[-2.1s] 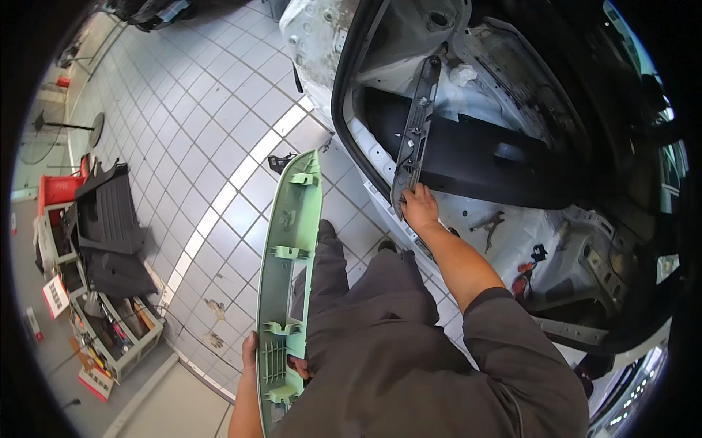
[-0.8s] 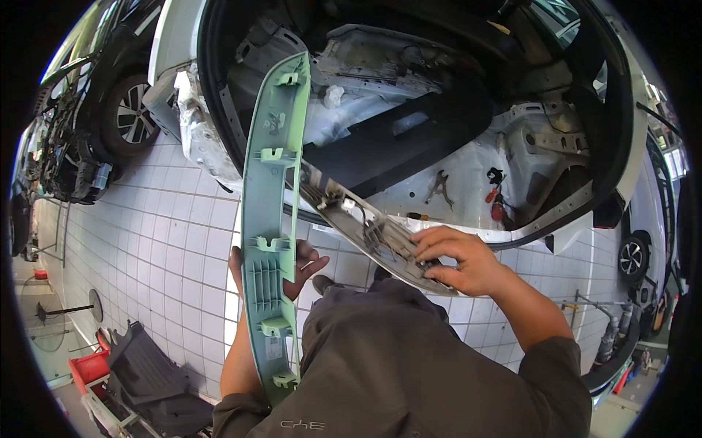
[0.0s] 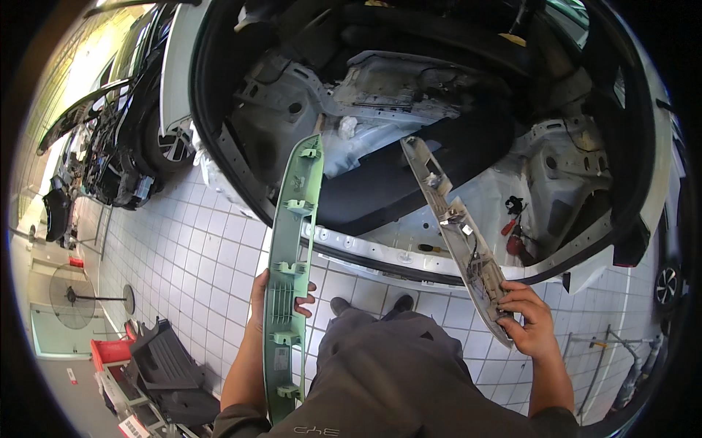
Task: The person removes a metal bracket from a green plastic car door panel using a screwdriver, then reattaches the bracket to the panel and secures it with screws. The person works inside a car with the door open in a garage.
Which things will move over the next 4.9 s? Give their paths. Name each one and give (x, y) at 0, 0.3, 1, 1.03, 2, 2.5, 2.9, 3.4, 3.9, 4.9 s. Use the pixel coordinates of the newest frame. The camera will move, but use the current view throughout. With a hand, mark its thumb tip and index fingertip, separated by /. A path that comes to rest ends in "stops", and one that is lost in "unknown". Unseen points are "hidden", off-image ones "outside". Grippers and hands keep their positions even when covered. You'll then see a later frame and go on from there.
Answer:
long green and white trim panel: (284, 289) (326, 294) (324, 337) (321, 338) (338, 372) (342, 373) (342, 371) (340, 376) (346, 380) (354, 384)
long grey trim panel with wiring: (455, 228) (494, 222) (387, 267) (378, 271) (363, 322) (366, 322) (359, 317) (359, 326) (366, 331) (379, 340)
left hand: (263, 269)/(303, 269) (314, 273)/(348, 290) (331, 266)/(384, 275) (327, 268)/(383, 278) (357, 339)/(389, 336) (369, 337)/(392, 330) (369, 339)/(387, 338) (365, 348)/(386, 341) (374, 353)/(390, 346) (386, 364)/(399, 358)
right hand: (501, 323)/(503, 310) (517, 333)/(522, 322) (422, 431)/(421, 429) (416, 433)/(414, 431) outside (385, 365)/(389, 359) (383, 361)/(386, 360) (380, 368)/(384, 367) (397, 375)/(401, 369) (402, 389)/(406, 386)

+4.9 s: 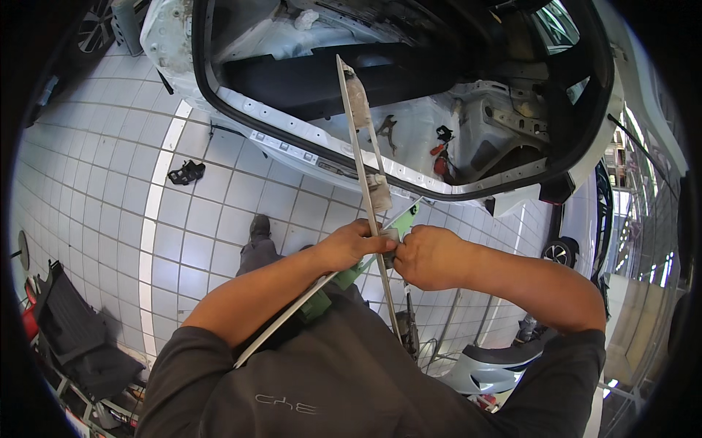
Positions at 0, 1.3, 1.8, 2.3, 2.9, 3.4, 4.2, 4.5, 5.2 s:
long green and white trim panel: (341, 277) (320, 255) (322, 259) (325, 258) (334, 261) (337, 260) (346, 256) (347, 255) (317, 251)
long grey trim panel with wiring: (376, 214) (359, 207) (360, 213) (355, 213) (355, 218) (358, 218) (364, 206) (363, 209) (340, 215)
left hand: (393, 240)/(390, 239) (356, 199)/(364, 212) (359, 203)/(367, 217) (354, 213)/(365, 207) (354, 232)/(372, 202) (364, 230)/(378, 202) (376, 222)/(385, 200) (376, 223)/(387, 201) (331, 202)/(342, 187)
right hand: (413, 269)/(414, 265) (404, 301)/(399, 285) (403, 304)/(407, 293) (400, 309)/(405, 299) (405, 319)/(412, 308) (407, 321)/(413, 308) (412, 315)/(416, 307) (412, 315)/(417, 307) (439, 304)/(446, 292)

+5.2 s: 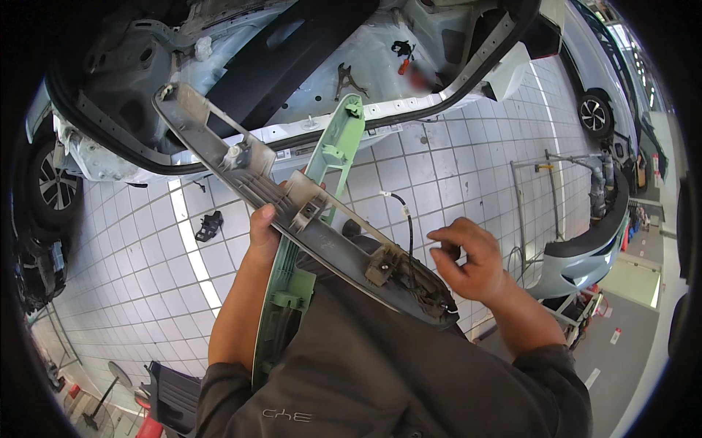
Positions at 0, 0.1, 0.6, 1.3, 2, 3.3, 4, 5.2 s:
long green and white trim panel: (287, 253) (286, 253) (255, 261) (248, 255) (271, 240) (356, 248) (365, 250) (301, 231)
long grey trim panel with wiring: (291, 208) (289, 209) (271, 216) (249, 212) (288, 193) (392, 188) (389, 187) (281, 172)
left hand: (262, 208)/(287, 178) (257, 206)/(281, 180) (213, 197)/(228, 176) (207, 205)/(242, 172) (237, 182)/(257, 161) (405, 193)/(388, 142) (422, 208)/(398, 144) (288, 196)/(318, 153)
right hand: (435, 251)/(432, 235) (441, 250)/(439, 235) (432, 298)/(426, 278) (414, 296)/(415, 269) (409, 260)/(410, 253) (484, 222)/(465, 249) (488, 249)/(492, 257) (402, 248)/(409, 247)

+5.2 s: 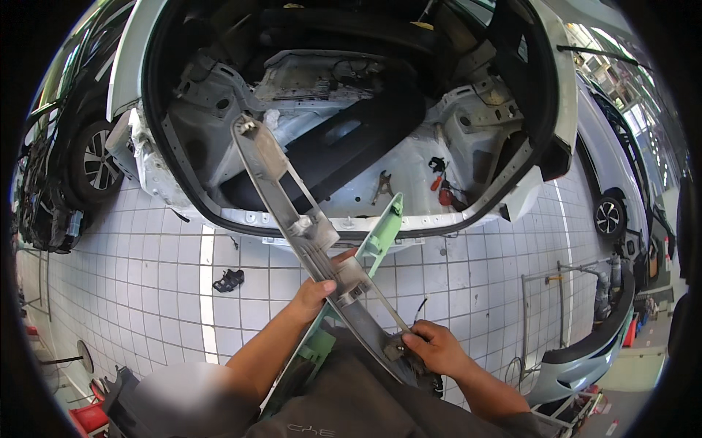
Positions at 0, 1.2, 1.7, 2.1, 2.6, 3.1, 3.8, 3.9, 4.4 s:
long green and white trim panel: (326, 312) (312, 173) (320, 152) (318, 155) (313, 152) stops
long grey trim panel with wiring: (325, 265) (458, 198) (450, 230) (443, 219) (441, 173) (445, 153) (411, 139) (393, 137) (392, 148)
left hand: (330, 285)/(354, 257) (319, 178)/(311, 155) (321, 155)/(322, 131) (318, 158)/(315, 139) (367, 165)/(366, 167) (437, 242)/(436, 223) (402, 202)/(406, 203) (387, 188)/(397, 192) (378, 171)/(401, 175)
right hand: (403, 340)/(408, 340) (472, 274)/(473, 289) (448, 282)/(442, 286) (448, 255)/(442, 269) (451, 225)/(447, 234) (451, 229)/(445, 236) (472, 262)/(460, 255) (470, 256)/(458, 249) (418, 180)/(405, 174)

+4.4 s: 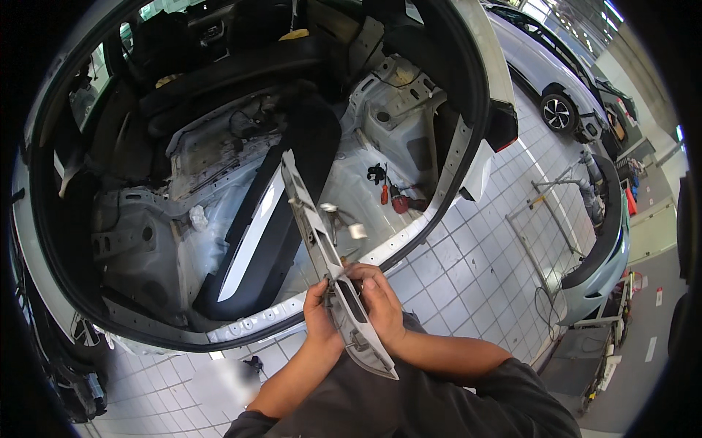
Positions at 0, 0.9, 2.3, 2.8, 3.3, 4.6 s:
long grey trim panel with wiring: (322, 252) (263, 243) (330, 328) (338, 337) (380, 322) (454, 319)
orange-handled forked pry tool: (385, 186) (387, 188) (398, 353) (370, 404) (383, 383) (459, 343)
left hand: (322, 284)/(346, 269) (330, 291)/(324, 295) (389, 396)/(362, 381) (392, 399)/(365, 385) (409, 391)/(389, 374) (427, 388)/(423, 372)
right hand: (366, 282)/(350, 278) (378, 209)/(382, 205) (421, 310)/(392, 300) (349, 383)/(357, 386) (363, 343)/(364, 353) (479, 332)/(485, 308)

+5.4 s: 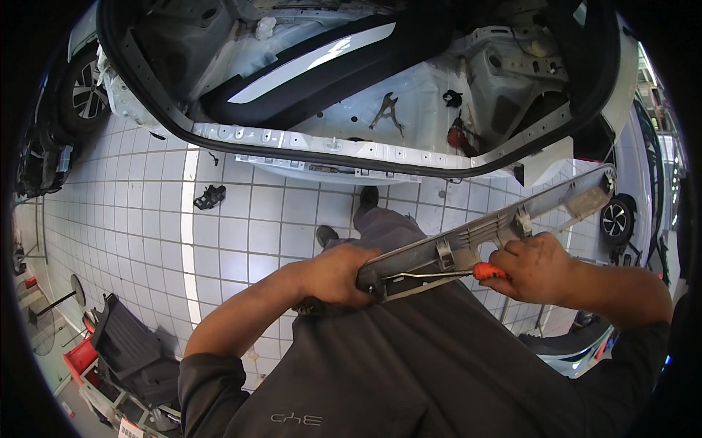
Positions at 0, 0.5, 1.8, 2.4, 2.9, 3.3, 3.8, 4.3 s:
long grey trim panel with wiring: (466, 241) (459, 220) (409, 153) (439, 182) (454, 199) (459, 210) (493, 286) (448, 173)
orange-handled forked pry tool: (463, 273) (466, 265) (450, 280) (459, 297) (461, 303) (462, 298) (471, 318) (483, 287)
left hand: (371, 299)/(382, 272) (371, 295)/(387, 258) (353, 291)/(353, 246) (367, 300)/(372, 253) (375, 303)/(381, 254) (381, 305)/(390, 259) (393, 320)/(407, 289) (383, 258)/(391, 221)
right hand: (491, 286)/(504, 266) (494, 280)/(511, 262) (488, 311)/(495, 280) (488, 325)/(494, 308) (488, 329)/(487, 315) (485, 321)/(486, 307) (480, 331)/(474, 318) (500, 308)/(502, 303)

